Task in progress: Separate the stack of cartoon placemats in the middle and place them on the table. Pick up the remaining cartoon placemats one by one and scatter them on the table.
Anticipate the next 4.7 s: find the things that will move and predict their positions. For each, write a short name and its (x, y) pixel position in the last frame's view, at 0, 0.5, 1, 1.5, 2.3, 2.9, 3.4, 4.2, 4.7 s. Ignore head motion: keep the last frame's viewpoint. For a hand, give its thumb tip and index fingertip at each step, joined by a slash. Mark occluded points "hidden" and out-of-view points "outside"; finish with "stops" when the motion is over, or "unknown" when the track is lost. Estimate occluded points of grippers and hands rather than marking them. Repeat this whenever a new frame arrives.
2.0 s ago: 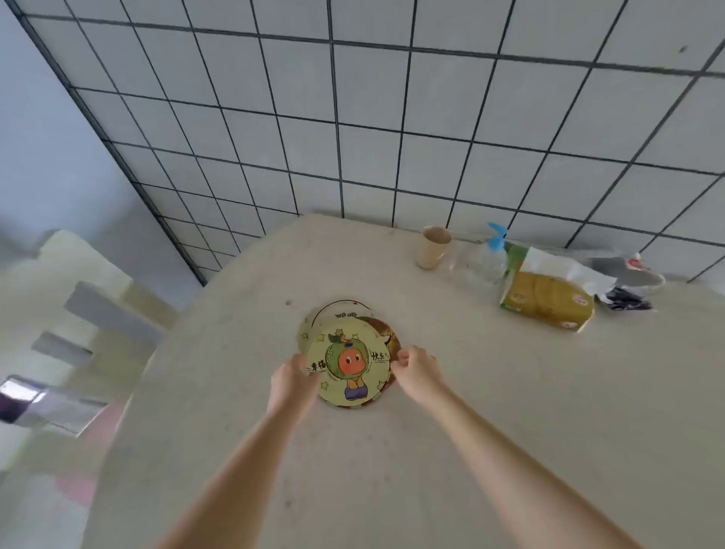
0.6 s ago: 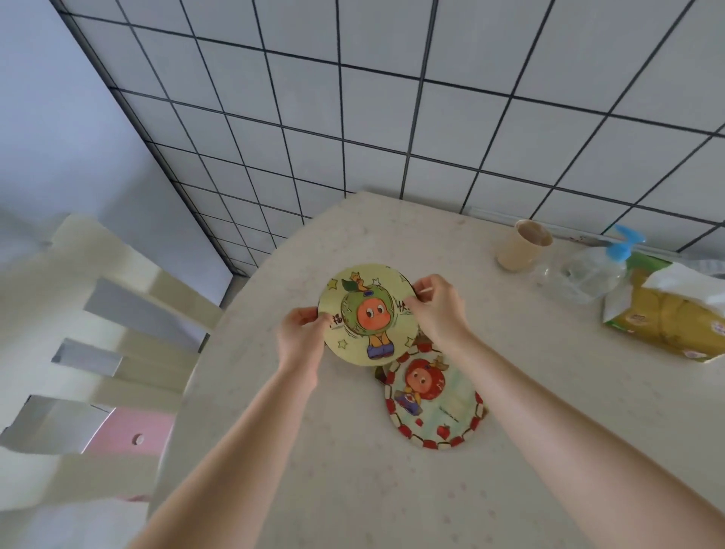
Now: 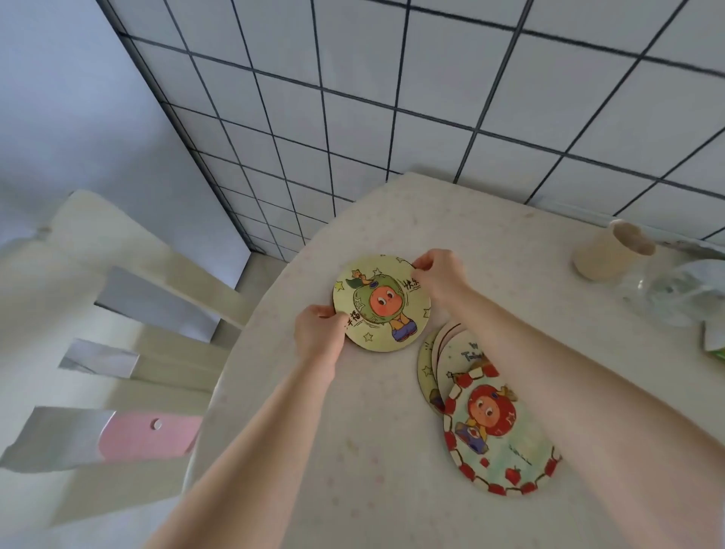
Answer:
green placemat with green melon character: (382, 302) (368, 348) (334, 471) stops
placemat with red and white checked rim: (502, 430) (502, 430) (502, 430) (502, 430) (496, 423) (505, 432) (517, 439) outside outside
brown cartoon placemat: (532, 372) (532, 372) (532, 372) (532, 372) (523, 368) (524, 371) (534, 367) outside outside
left hand: (344, 315)/(341, 312) (318, 355)/(315, 350) (279, 481)/(282, 472) (278, 485)/(275, 459) (459, 431)/(435, 404) (484, 443)/(466, 422) (540, 463)/(524, 434) outside outside
right hand: (417, 272)/(411, 267) (411, 311)/(409, 305) (388, 448)/(387, 438) (392, 439)/(390, 416) (561, 416)/(568, 396) (556, 415)/(575, 399) (563, 435)/(569, 398) outside outside

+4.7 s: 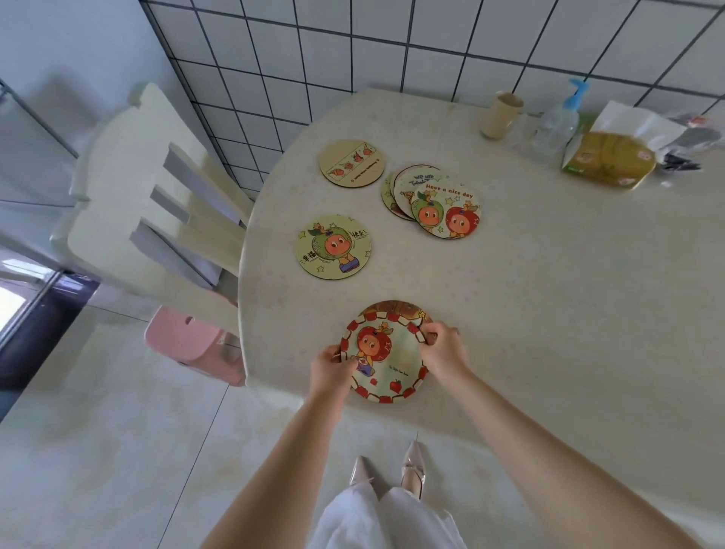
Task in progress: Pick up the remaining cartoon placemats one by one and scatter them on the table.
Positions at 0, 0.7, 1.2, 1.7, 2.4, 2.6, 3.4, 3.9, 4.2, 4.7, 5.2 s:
placemat with red and white checked rim: (384, 357) (407, 354) (535, 384) (518, 387) (512, 378) stops
brown cartoon placemat: (398, 311) (395, 342) stops
"Have a nice day" placemat: (445, 207) (445, 207) (445, 207) (445, 207) (445, 207) (444, 212) (438, 207) (460, 211) (503, 248) (624, 353) (671, 433)
pale "We are Twinkle Twinkle" placemat: (417, 188) (417, 188) (417, 188) (417, 188) (417, 188) (417, 188) (423, 177) (433, 182) (470, 218) (592, 322) (651, 393)
left hand: (354, 364)/(358, 351) (380, 356)/(400, 340) (504, 367)/(507, 351) (479, 358)/(483, 346) (423, 210)/(419, 201) (412, 195)/(406, 185) (414, 199)/(412, 197) (436, 205)/(433, 203) (474, 241)/(472, 237) (597, 349)/(591, 344) (655, 440)/(644, 431)
right hand: (425, 344)/(421, 327) (434, 354)/(446, 329) (582, 392)/(573, 380) (576, 391)/(565, 381) (500, 218)/(492, 216) (480, 206)/(481, 199) (464, 186)/(460, 184) (488, 193)/(485, 186) (533, 229)/(531, 222) (667, 332)/(665, 325) (717, 413)/(705, 404)

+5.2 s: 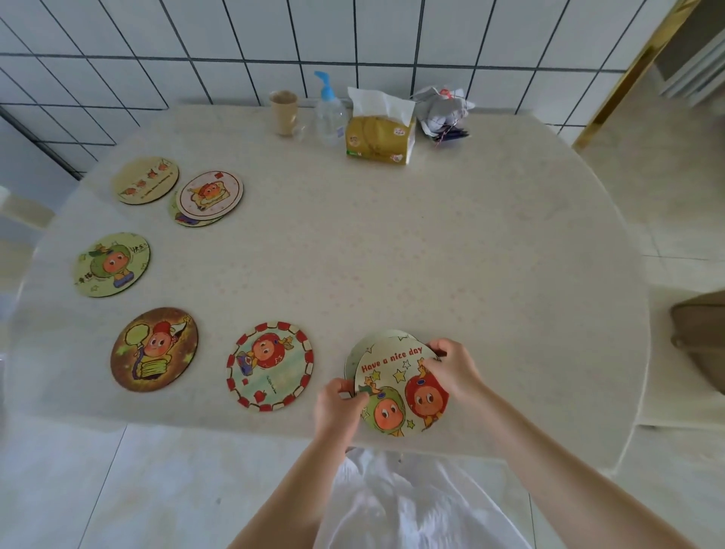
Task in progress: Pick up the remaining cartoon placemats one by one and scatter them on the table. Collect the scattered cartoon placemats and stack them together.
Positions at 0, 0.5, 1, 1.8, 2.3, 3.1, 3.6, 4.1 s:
"Have a nice day" placemat: (401, 385) (408, 378) (500, 382) (506, 396) stops
pale "We are Twinkle Twinkle" placemat: (360, 352) (386, 365) stops
green placemat with red apple character: (191, 213) (191, 213) (191, 213) (191, 213) (191, 213) (216, 234) (213, 232) (213, 228)
left hand: (367, 395)/(361, 388) (373, 383)/(370, 379) (462, 371)/(464, 364) (447, 337)/(461, 330) (289, 253)/(297, 249) (184, 202)/(175, 203) (165, 202)/(155, 195) (168, 197)/(164, 192)
right hand: (428, 360)/(421, 353) (440, 352)/(433, 351) (542, 360)/(533, 350) (535, 335)/(531, 325) (347, 235)/(347, 233) (228, 182)/(237, 187) (219, 183)/(220, 186) (216, 176)/(214, 178)

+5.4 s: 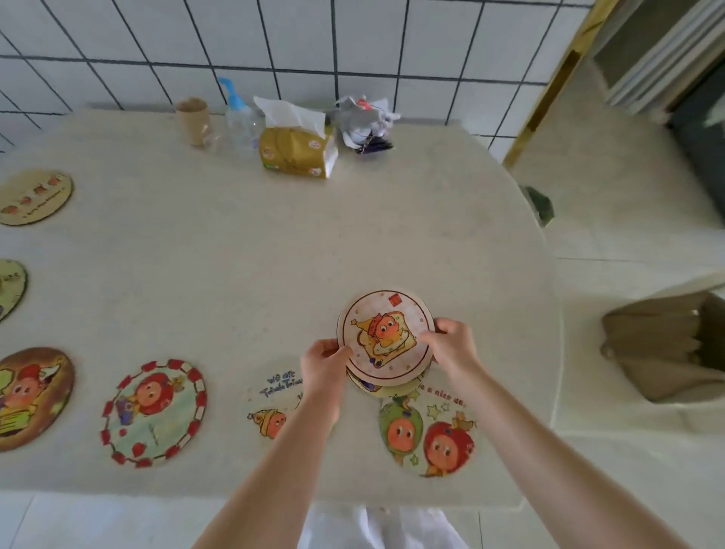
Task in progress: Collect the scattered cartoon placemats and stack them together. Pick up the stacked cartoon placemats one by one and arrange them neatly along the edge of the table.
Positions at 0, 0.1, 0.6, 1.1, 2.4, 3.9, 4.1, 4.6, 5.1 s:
pink placemat with toast character: (386, 335) (409, 336) (476, 298) (485, 302) (459, 205) (452, 207) stops
green placemat with red apple character: (385, 385) (406, 386) (480, 341) (503, 339) (487, 312) (487, 312) (487, 312) (486, 313) (469, 299)
left hand: (350, 352)/(348, 346) (374, 353)/(371, 348) (446, 323)/(444, 318) (465, 332)/(463, 329) (428, 195)/(429, 186) (438, 265)/(437, 256) (446, 293)/(440, 282) (446, 305)/(448, 300) (425, 303)/(432, 295)
right hand: (424, 343)/(418, 343) (450, 343)/(445, 338) (517, 292)/(527, 285) (508, 283)/(516, 286) (490, 216)/(486, 220) (515, 268)/(509, 263) (523, 303)/(518, 297) (518, 299)/(515, 294) (502, 286)/(499, 283)

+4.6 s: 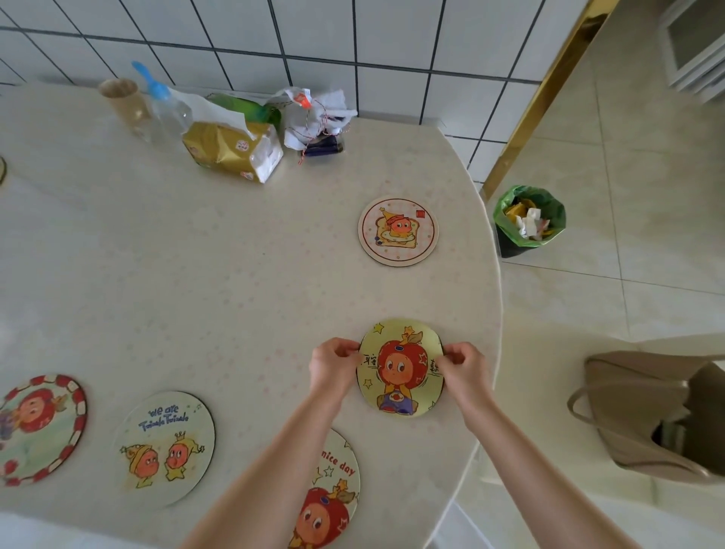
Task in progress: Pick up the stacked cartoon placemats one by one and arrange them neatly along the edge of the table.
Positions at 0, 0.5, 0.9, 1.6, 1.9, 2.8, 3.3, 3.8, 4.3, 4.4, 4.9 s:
"Have a nice day" placemat: (313, 490) (313, 490) (313, 490) (313, 490) (318, 471) (322, 485) stops
pale "We are Twinkle Twinkle" placemat: (164, 448) (164, 448) (164, 448) (164, 448) (164, 448) (164, 448) (164, 448) (164, 448) (163, 447) (164, 450) (162, 467)
green placemat with red apple character: (400, 368) (385, 349) (384, 350) (389, 344) stops
left hand: (355, 354)/(359, 347) (334, 347)/(341, 340) (334, 339)/(339, 333) (270, 430)/(280, 422) (266, 458)/(275, 436) (250, 488)/(268, 463) (244, 487)/(254, 464) (103, 474)/(112, 451) (113, 457)/(121, 427) (114, 452)/(126, 425) (120, 451)/(125, 439)
right hand: (440, 357)/(440, 349) (426, 338)/(425, 333) (426, 344)/(427, 338) (397, 433)/(393, 434) (364, 519)/(366, 501) (362, 497)/(366, 489) (337, 470)/(341, 453) (213, 445)/(216, 440) (208, 453)/(209, 434) (212, 455)/(217, 435) (215, 477)/(213, 465)

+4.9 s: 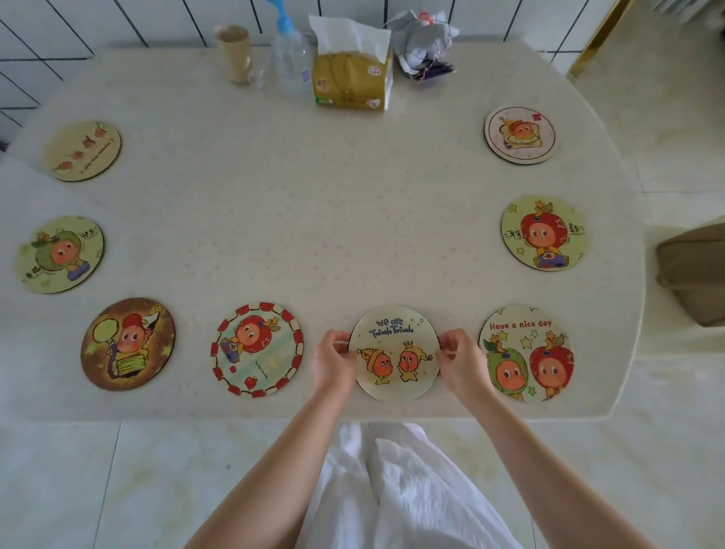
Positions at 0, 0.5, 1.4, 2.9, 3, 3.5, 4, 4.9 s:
placemat with red and white checked rim: (257, 349) (257, 349) (271, 347) (235, 355) stops
brown cartoon placemat: (128, 344) (128, 344) (128, 344) (128, 344) (128, 344) (130, 343) (109, 352) (97, 358)
left hand: (351, 349)/(353, 337) (342, 359)/(350, 350) (236, 329)/(240, 309) (120, 360)/(135, 349) (102, 365)/(112, 349) (85, 358)/(86, 343) (68, 359)/(66, 353) (21, 325)/(24, 312)
right hand: (443, 353)/(439, 343) (441, 354)/(445, 334) (298, 370)/(311, 367) (228, 323)/(225, 315) (204, 328)/(204, 321) (174, 341)/(181, 334) (152, 351)/(157, 348) (136, 302)/(138, 299)

